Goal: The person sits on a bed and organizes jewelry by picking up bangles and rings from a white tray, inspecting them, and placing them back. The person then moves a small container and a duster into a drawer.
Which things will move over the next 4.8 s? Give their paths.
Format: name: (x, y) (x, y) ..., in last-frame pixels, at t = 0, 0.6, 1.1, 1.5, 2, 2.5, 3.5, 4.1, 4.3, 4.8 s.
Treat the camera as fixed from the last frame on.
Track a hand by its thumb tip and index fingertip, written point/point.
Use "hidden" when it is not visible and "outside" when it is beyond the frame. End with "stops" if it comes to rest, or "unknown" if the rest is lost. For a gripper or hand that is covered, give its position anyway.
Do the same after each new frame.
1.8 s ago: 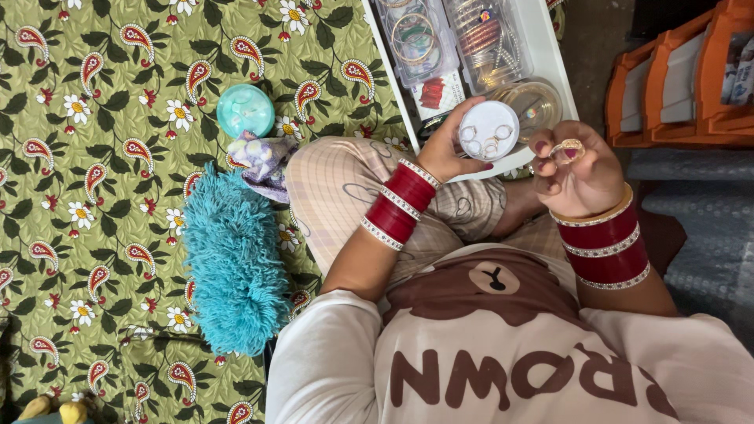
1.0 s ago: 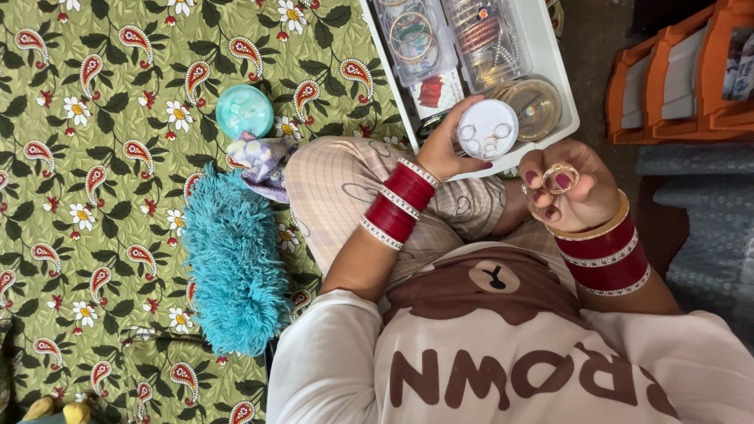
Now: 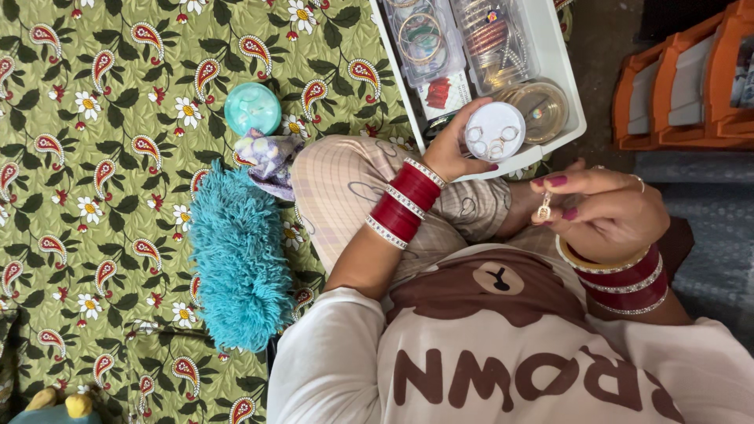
gold ring: (544, 208) (500, 126) (493, 122) (493, 124) (495, 124) hidden hidden hidden hidden hidden
small round white ring box: (495, 132) (492, 131) (490, 128) (492, 130) (494, 129) (488, 130) (507, 104) (499, 28) stops
translucent round lid: hidden hidden hidden hidden (525, 112) (491, 126) (508, 102) (500, 25) stops
left hand: (493, 171)/(489, 100) (492, 170)/(489, 99) (489, 167)/(485, 96) (489, 167)/(487, 96) (489, 169)/(488, 97) (490, 162)/(488, 98) (488, 130)/(472, 82) (469, 106)/(453, 74) (459, 104)/(452, 72) (455, 117)/(435, 65)
right hand: (537, 215)/(568, 222) (500, 135)/(518, 117) (553, 97)/(554, 78) (538, 103)/(490, 108) (546, 110)/(519, 89) (488, 157)/(477, 128) (530, 108)/(542, 80) (514, 43)/(527, 10) (523, 61)/(543, 19) (519, 142)/(533, 106)

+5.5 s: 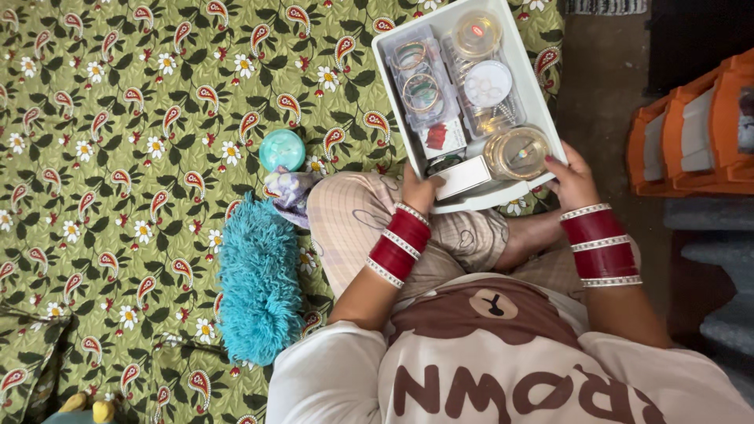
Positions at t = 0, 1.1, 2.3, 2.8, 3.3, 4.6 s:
small round white ring box: (487, 84) (463, 85) (537, 123) (538, 123) (537, 120) (689, 134)
translucent round lid: (488, 82) (463, 84) (538, 122) (540, 122) (539, 119) (691, 134)
white drawer tray of jewelry: (468, 104) (435, 91) (506, 131) (507, 130) (506, 125) (685, 102)
left hand: (440, 180)/(423, 155) (370, 154)/(370, 129) (436, 189)/(435, 152) (454, 216)/(457, 212) (475, 208)/(477, 204) (572, 129)/(572, 130)
right hand: (549, 162)/(549, 141) (472, 187)/(472, 175) (541, 218)/(526, 212) (539, 222)/(524, 210) (530, 220)/(516, 211) (647, 178)/(673, 157)

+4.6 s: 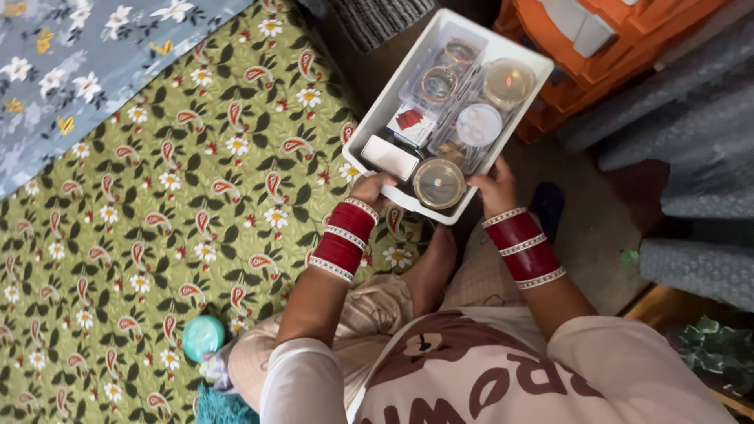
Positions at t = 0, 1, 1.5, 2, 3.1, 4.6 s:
small round white ring box: (478, 125) (540, 85) hidden hidden hidden hidden
translucent round lid: (479, 124) (541, 84) hidden hidden hidden hidden
white drawer tray of jewelry: (448, 114) (506, 90) (519, 76) (546, 66) hidden hidden
fluffy blue duster: (222, 409) (222, 409) (222, 409) (222, 409) (222, 409) outside
purple floral cloth: (216, 371) (216, 371) (216, 371) (216, 371) (240, 350) (358, 305)
left hand: (394, 176)/(396, 176) (447, 128)/(443, 123) (450, 123)/(437, 116) (369, 169)/(381, 166) (254, 361)/(228, 365) outside
right hand: (472, 178)/(479, 150) (520, 123)/(520, 116) (553, 125)/(511, 106) (609, 98)/(575, 80) (410, 178)/(419, 178) (360, 298)/(348, 280)

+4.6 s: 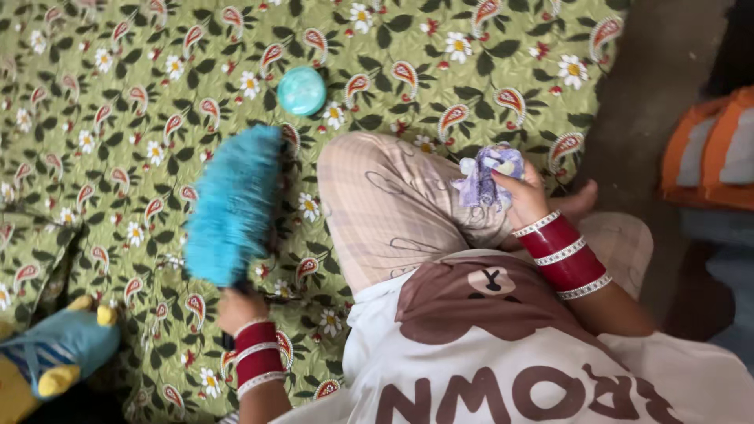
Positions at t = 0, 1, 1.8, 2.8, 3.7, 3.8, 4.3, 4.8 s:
round teal container: (302, 91) (302, 91) (302, 91) (302, 91) (310, 80) (306, 66) (347, 69) (607, 103)
fluffy blue duster: (236, 206) outside (706, 8) (341, 10) (459, 10) stops
purple floral cloth: (489, 177) (543, 229) (544, 194) (568, 177) (462, 145) (431, 118) (468, 74) (474, 96)
left hand: (247, 281)/(232, 293) (469, 71)/(447, 53) (645, 73)/(640, 62) (420, 65)/(401, 60) (331, 92)/(285, 70) (327, 81)/(281, 61) (381, 105)/(314, 61) (604, 169)/(570, 59)
right hand: (496, 173)/(500, 149) (549, 232)/(554, 210) (547, 190)/(552, 168) (573, 172)/(588, 146) (463, 123)/(455, 123) (431, 92)/(428, 85) (455, 96)/(466, 48) (647, 149)/(653, 98)

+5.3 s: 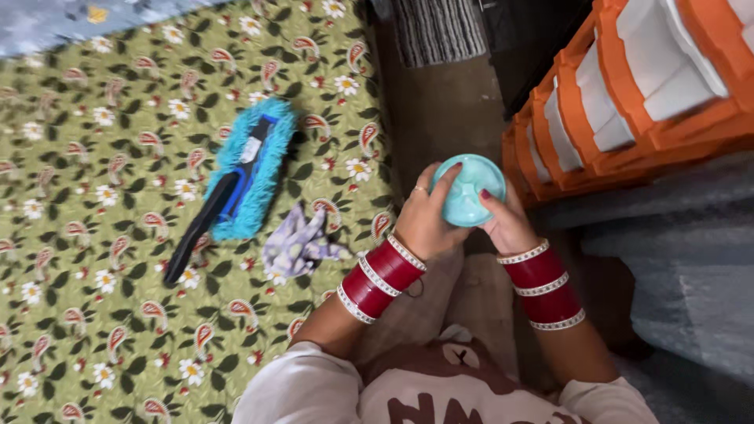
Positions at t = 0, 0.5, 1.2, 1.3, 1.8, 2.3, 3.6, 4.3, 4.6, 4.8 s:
round teal container: (469, 190) (567, 127) outside outside outside outside outside outside outside outside
left hand: (470, 227)/(456, 163) (575, 142)/(553, 75) outside outside outside outside outside outside outside outside
right hand: (486, 191)/(478, 167) (575, 137)/(568, 125) outside outside outside outside outside outside outside outside

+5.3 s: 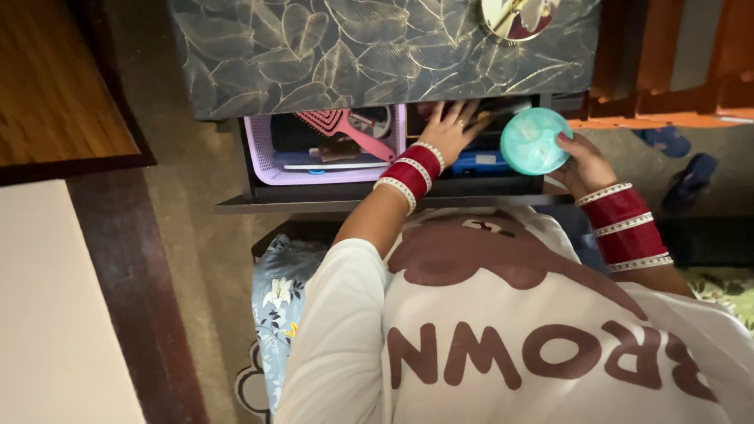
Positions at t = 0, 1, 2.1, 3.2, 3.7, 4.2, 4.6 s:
round teal container: (536, 141) (505, 156) hidden hidden hidden hidden hidden
black dresser drawer: (391, 153) (392, 155) (404, 120) (437, 128) hidden hidden hidden
black spray can: (495, 122) (479, 125) hidden hidden hidden hidden hidden
gold stand with round base: (520, 11) (520, 11) (520, 11) outside outside outside hidden
left hand: (466, 137)/(489, 118) (410, 216)/(410, 221) (380, 110)/(393, 106) (555, 36)/outside unknown
right hand: (562, 136)/(547, 132) (535, 209)/(531, 213) (535, 107)/(516, 97) (626, 187)/(643, 153) outside outside outside

